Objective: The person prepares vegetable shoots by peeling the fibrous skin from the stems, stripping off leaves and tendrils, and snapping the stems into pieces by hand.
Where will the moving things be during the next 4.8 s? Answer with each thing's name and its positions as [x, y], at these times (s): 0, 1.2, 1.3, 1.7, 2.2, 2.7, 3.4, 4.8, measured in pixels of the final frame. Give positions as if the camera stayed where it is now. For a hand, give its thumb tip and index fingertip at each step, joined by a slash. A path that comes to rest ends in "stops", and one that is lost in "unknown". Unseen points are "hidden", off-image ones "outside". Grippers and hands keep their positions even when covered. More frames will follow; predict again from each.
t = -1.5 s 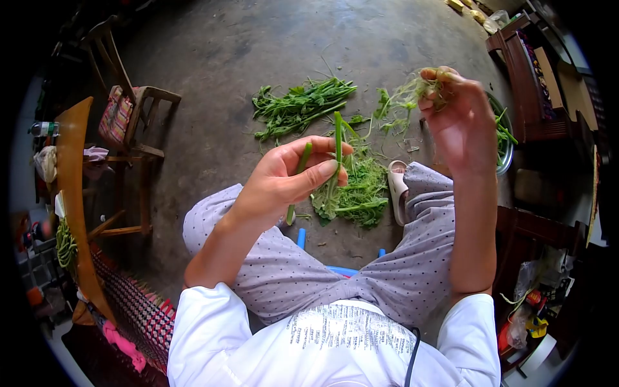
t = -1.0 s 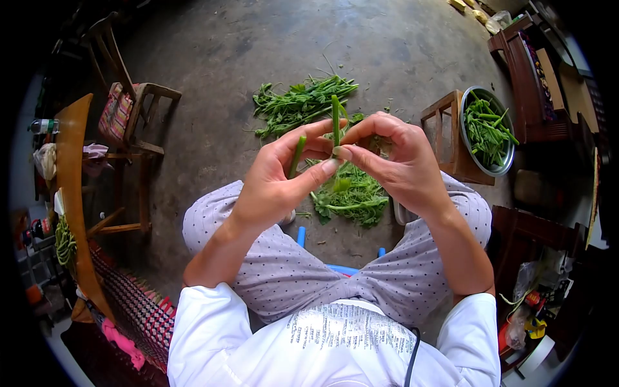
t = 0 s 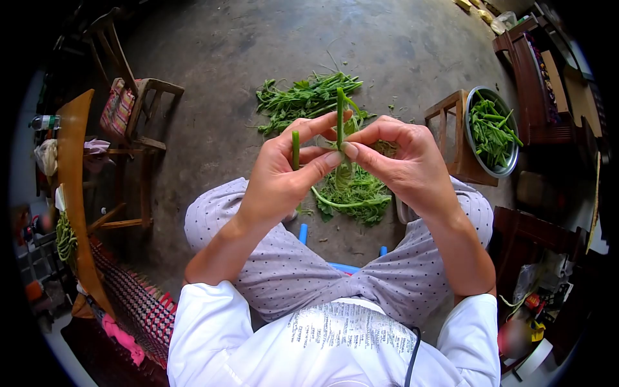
short green stem piece: [295, 155] [300, 157] [300, 157] [325, 176] [322, 178] [306, 163] [255, 137] [292, 151]
small leafy vegetable shoot: [340, 140] [352, 145] [353, 144] [360, 149] [354, 145] [342, 133] [308, 129] [344, 139]
wad of peeled fibers and tendrils: [384, 148] [398, 135] [399, 135] [400, 136] [381, 142] [362, 149] [376, 141] [403, 144]
left hand: [337, 157]/[338, 112] [345, 159]/[350, 151] [345, 159]/[346, 148] [340, 157]/[347, 141] [340, 150]/[345, 134] [328, 128]/[328, 113] [275, 89]/[287, 85] [333, 134]/[347, 129]
right hand: [351, 150]/[350, 145] [366, 136]/[364, 136] [367, 138]/[367, 139] [371, 142]/[373, 144] [367, 136]/[365, 135] [361, 118]/[347, 116] [341, 140]/[341, 138] [370, 144]/[367, 140]

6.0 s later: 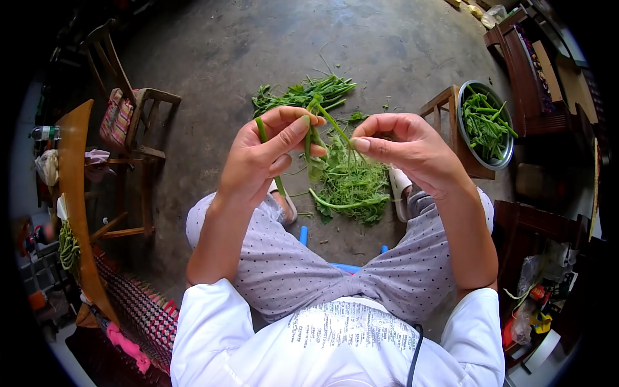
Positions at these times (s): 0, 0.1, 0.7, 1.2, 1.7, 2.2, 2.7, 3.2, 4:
short green stem piece: [266, 145] [264, 143] [310, 167] [271, 132] [254, 137] [270, 141] [289, 159] [304, 157] [263, 145]
small leafy vegetable shoot: [321, 126] [321, 127] [347, 148] [326, 140] [300, 118] [322, 129] [331, 131] [325, 119] [321, 121]
wad of peeled fibers and tendrils: [385, 136] [388, 134] [385, 143] [375, 153] [364, 158] [372, 151] [372, 138] hidden hidden
left hand: [296, 119]/[311, 115] [294, 116]/[305, 110] [335, 146]/[342, 136] [314, 113]/[317, 112] [275, 102]/[290, 102] [298, 107]/[308, 108] [316, 129]/[320, 118] [321, 124]/[321, 115] [303, 111]/[309, 107]
right hand: [360, 141]/[353, 144] [361, 140]/[356, 141] [364, 150]/[362, 140] [353, 162]/[354, 155] [350, 167]/[348, 150] [343, 146]/[343, 125] [347, 141]/[348, 123] [347, 140]/[344, 128] [356, 135]/[350, 124]

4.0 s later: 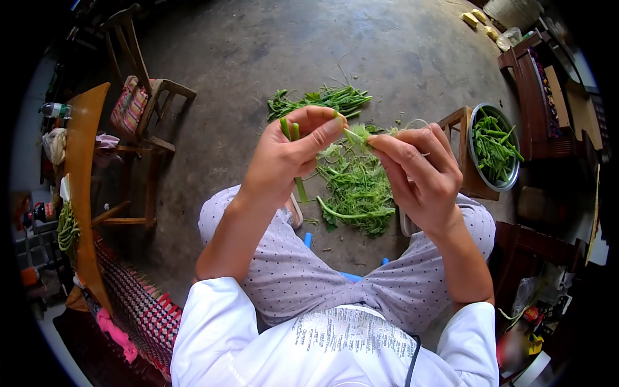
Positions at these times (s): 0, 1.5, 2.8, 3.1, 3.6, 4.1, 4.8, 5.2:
short green stem piece: [291, 150] [412, 150] [356, 133] [359, 127] [370, 121] hidden hidden hidden
small leafy vegetable shoot: [350, 134] [432, 139] [395, 132] [393, 133] [407, 136] hidden hidden hidden
long thick vegetable shoot: hidden hidden hidden hidden [365, 113] [365, 113] [332, 122] [359, 92]
left hand: [334, 122]/[339, 118] [449, 110]/[449, 118] [389, 116]/[392, 114] [398, 119]/[392, 116] [409, 118]/[401, 114] [516, 120]/[497, 122] [327, 126]/[326, 121] [351, 94]/[352, 96]
right hand: [382, 151]/[379, 140] [394, 199]/[395, 196] [406, 154]/[399, 153] [401, 171]/[399, 163] [423, 141]/[417, 143] [377, 180]/[375, 169] [393, 190]/[393, 178] [414, 111]/[414, 108]

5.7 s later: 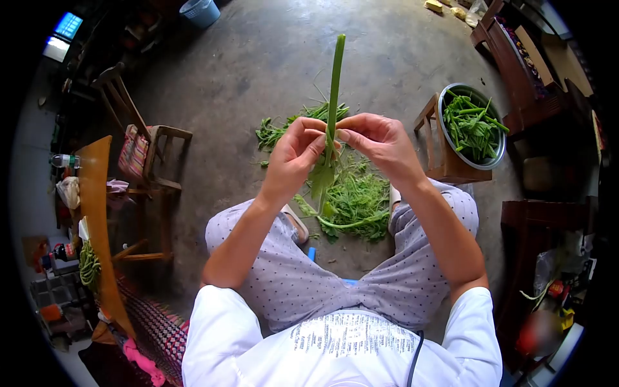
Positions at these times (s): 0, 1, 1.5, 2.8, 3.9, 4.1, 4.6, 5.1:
long thick vegetable shoot: [331, 131] [324, 119] [328, 126] [325, 134] [330, 140] [324, 140] [315, 147] [321, 141]
thin strips of stem skin: hidden hidden hidden [384, 131] [371, 124] [348, 121] [371, 102] [353, 133]
left hand: [325, 136]/[333, 131] [326, 129]/[323, 117] [328, 132]/[325, 122] [326, 142]/[322, 137] [327, 146]/[331, 137] [320, 145]/[326, 136] [308, 147]/[312, 138] [319, 150]/[319, 140]
right hand: [342, 132]/[336, 130] [335, 120]/[335, 119] [335, 125]/[339, 124] [339, 137]/[335, 132] [341, 135]/[339, 139] [359, 116]/[351, 119] [376, 104]/[368, 105] [331, 145]/[330, 143]

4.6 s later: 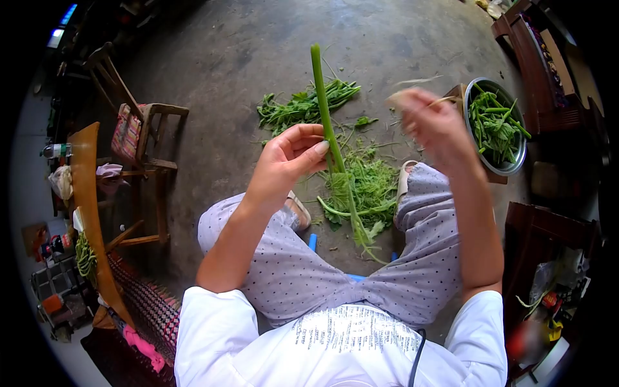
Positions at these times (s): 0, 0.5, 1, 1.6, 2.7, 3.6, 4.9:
long thick vegetable shoot: [333, 145] [340, 139] [342, 141] [331, 141] [349, 137] [318, 129] [336, 133]
thin strips of stem skin: [406, 95] [379, 130] [377, 130] [416, 87] [384, 123] [421, 89] [379, 124]
left hand: [324, 144]/[328, 131] [337, 148]/[337, 135] [340, 150]/[338, 138] [324, 139]/[329, 127] [340, 140]/[343, 127] [310, 111]/[318, 115] [330, 131]/[334, 126]
right hand: [412, 100]/[400, 97] [352, 143]/[350, 139] [353, 144]/[356, 139] [438, 87]/[423, 85] [360, 139]/[361, 142] [441, 95]/[425, 94] [347, 138]/[350, 134]

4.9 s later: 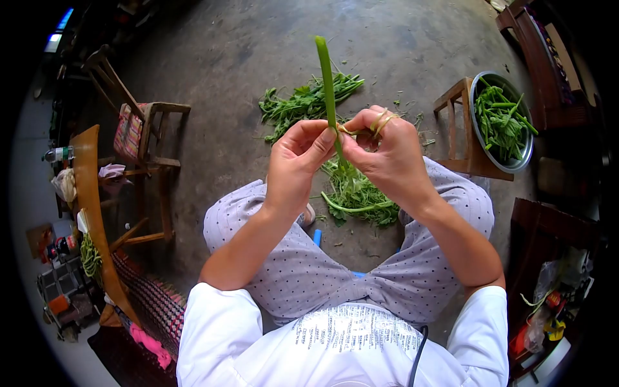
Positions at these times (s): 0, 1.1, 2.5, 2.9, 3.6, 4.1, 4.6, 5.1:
long thick vegetable shoot: [335, 133] [318, 126] [325, 144] [334, 153] [333, 158] [376, 94] [356, 120] [340, 152]
thin strips of stem skin: [380, 122] [498, 71] [393, 137] [399, 130] [392, 126] [419, 97] hidden hidden
thick peeled stem segment: hidden hidden hidden hidden hidden [324, 160] [318, 157] [297, 138]
left hand: [328, 130]/[333, 125] [301, 118]/[310, 114] [320, 139]/[327, 130] [321, 145]/[340, 142] [325, 141]/[340, 135] [324, 170]/[339, 158] [324, 177]/[336, 159] [300, 144]/[311, 125]
right hand: [346, 138]/[349, 133] [521, 78]/[509, 69] [370, 150]/[364, 134] [382, 149]/[367, 134] [382, 144]/[366, 128] [405, 111]/[397, 96] [370, 132]/[373, 139] [342, 154]/[338, 158]

